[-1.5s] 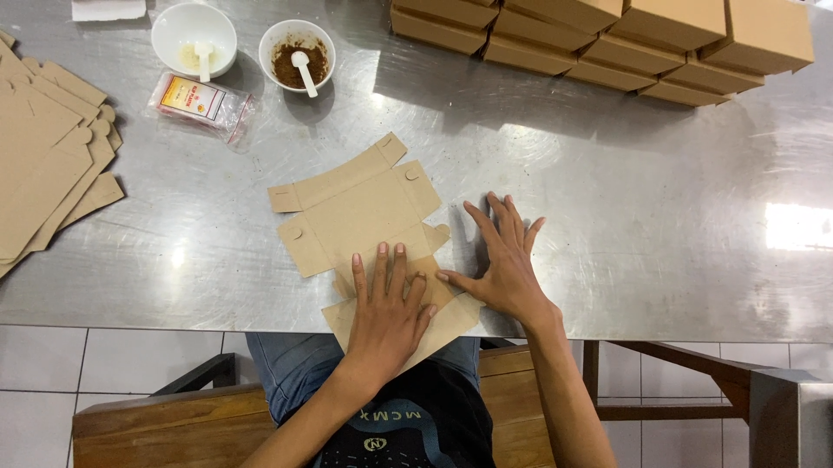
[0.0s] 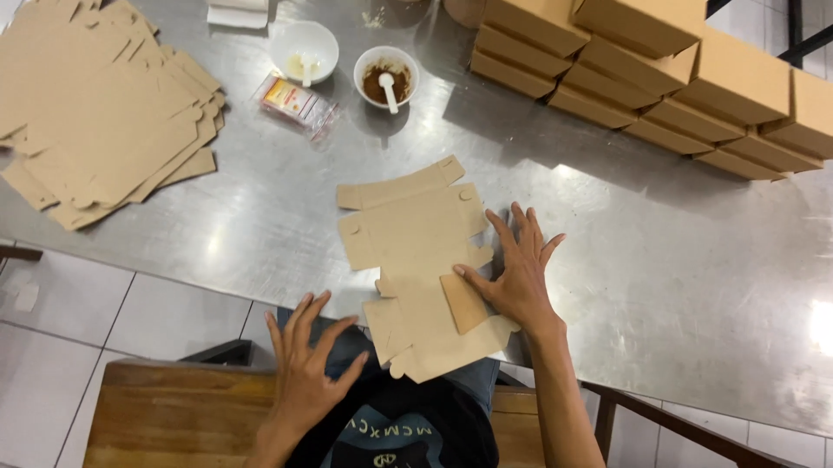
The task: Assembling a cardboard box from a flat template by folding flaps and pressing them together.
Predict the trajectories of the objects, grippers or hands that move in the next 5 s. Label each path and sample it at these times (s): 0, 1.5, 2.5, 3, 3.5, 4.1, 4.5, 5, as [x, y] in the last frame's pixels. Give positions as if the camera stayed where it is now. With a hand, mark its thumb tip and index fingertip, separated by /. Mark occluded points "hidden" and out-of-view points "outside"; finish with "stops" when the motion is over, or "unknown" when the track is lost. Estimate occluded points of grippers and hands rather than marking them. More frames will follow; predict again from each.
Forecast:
flat brown cardboard box template: [419, 266] [421, 259] [425, 258] [440, 218] stops
left hand: [366, 352]/[356, 319] [411, 310]/[385, 249] [417, 316]/[413, 245] [417, 254]/[414, 194] [416, 262]/[406, 193] [421, 287]/[408, 192] [413, 250]/[400, 185] [417, 273]/[404, 190]
right hand: [457, 268]/[487, 214] [425, 296]/[438, 276] [430, 283]/[435, 266] [437, 242]/[446, 225] stops

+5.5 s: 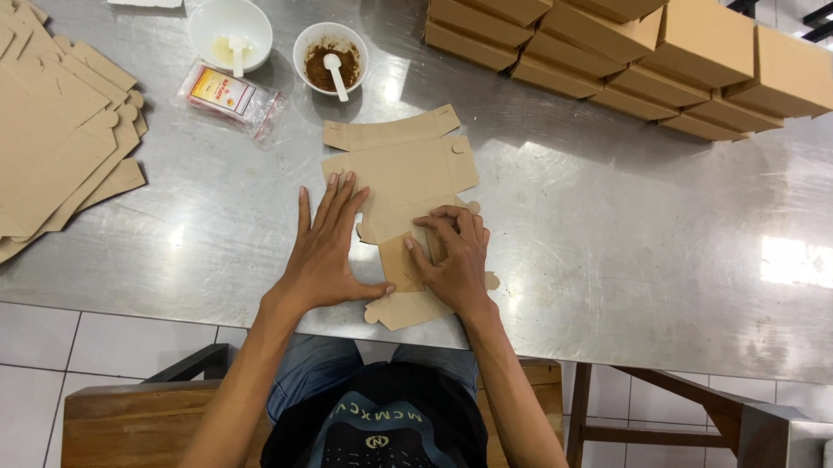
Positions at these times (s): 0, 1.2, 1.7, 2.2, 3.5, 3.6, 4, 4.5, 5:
left hand: [394, 292]/[368, 192] [394, 275]/[369, 189] [395, 293]/[369, 190] [392, 279]/[367, 189] [386, 247]/[368, 188] [385, 241]/[368, 188] [394, 276]/[370, 192] stops

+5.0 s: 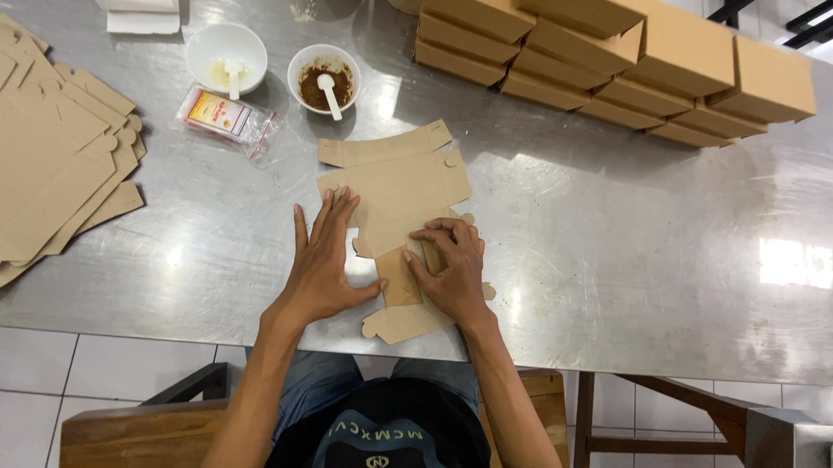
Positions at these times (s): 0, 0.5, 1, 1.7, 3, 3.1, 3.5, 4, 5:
flat brown cardboard box template: [402, 230] [401, 230] [406, 234] [397, 241] [386, 275] stops
left hand: [385, 286]/[359, 200] [392, 308]/[364, 207] [380, 290]/[389, 256] [341, 265]/[328, 237] [434, 297]/[420, 249] stops
right hand: [406, 251]/[412, 236] [418, 251]/[413, 236] [485, 249]/[452, 228] [522, 286]/[485, 270] [429, 256]/[448, 210] [430, 250]/[451, 201] [432, 228]/[447, 195] [435, 222]/[437, 212] [430, 249]/[441, 211]

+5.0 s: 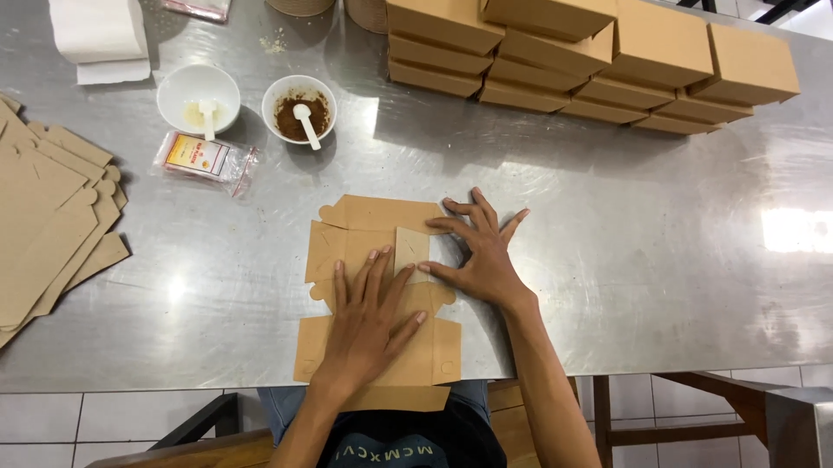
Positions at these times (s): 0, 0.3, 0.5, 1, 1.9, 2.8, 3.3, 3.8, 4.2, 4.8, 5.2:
left hand: [425, 315]/[412, 268] [427, 313]/[418, 264] [426, 313]/[414, 264] [424, 313]/[415, 266] [425, 313]/[412, 265] [424, 313]/[412, 264] [424, 313]/[412, 264] [423, 313]/[412, 265] [423, 313]/[411, 266] [335, 293]/[292, 248] [344, 299]/[299, 257]
right hand: [420, 268]/[428, 227] [426, 237]/[430, 221] [425, 235]/[430, 220] [418, 273]/[428, 220] [418, 276]/[426, 220] [425, 244]/[428, 220] [420, 277]/[425, 218] [422, 245]/[426, 218] [421, 246]/[428, 217] [419, 278]/[426, 221] [424, 284]/[402, 236]

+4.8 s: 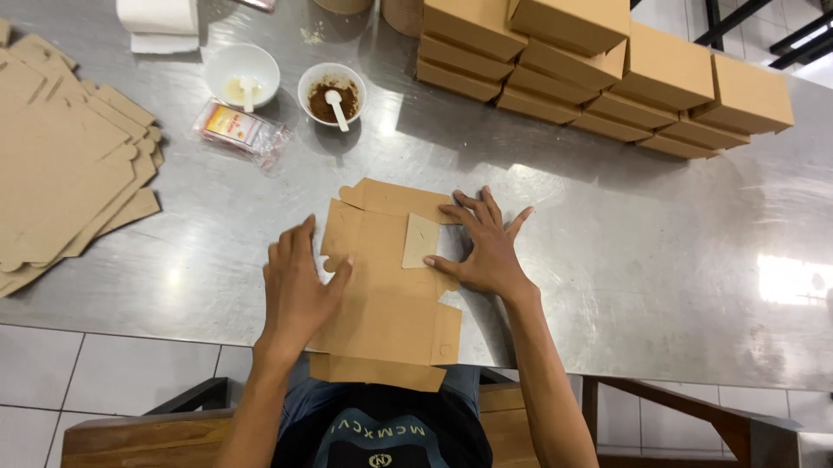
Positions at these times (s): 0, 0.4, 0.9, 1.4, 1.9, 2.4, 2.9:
left hand: [350, 265]/[313, 220] [359, 269]/[319, 229] [373, 270]/[373, 241] [362, 222]/[363, 210] [363, 228]/[352, 205] [352, 251]/[352, 213] [359, 235]/[355, 205]
right hand: [428, 261]/[440, 210] [432, 268]/[416, 222] [427, 270]/[385, 208] [426, 262]/[385, 239] stops

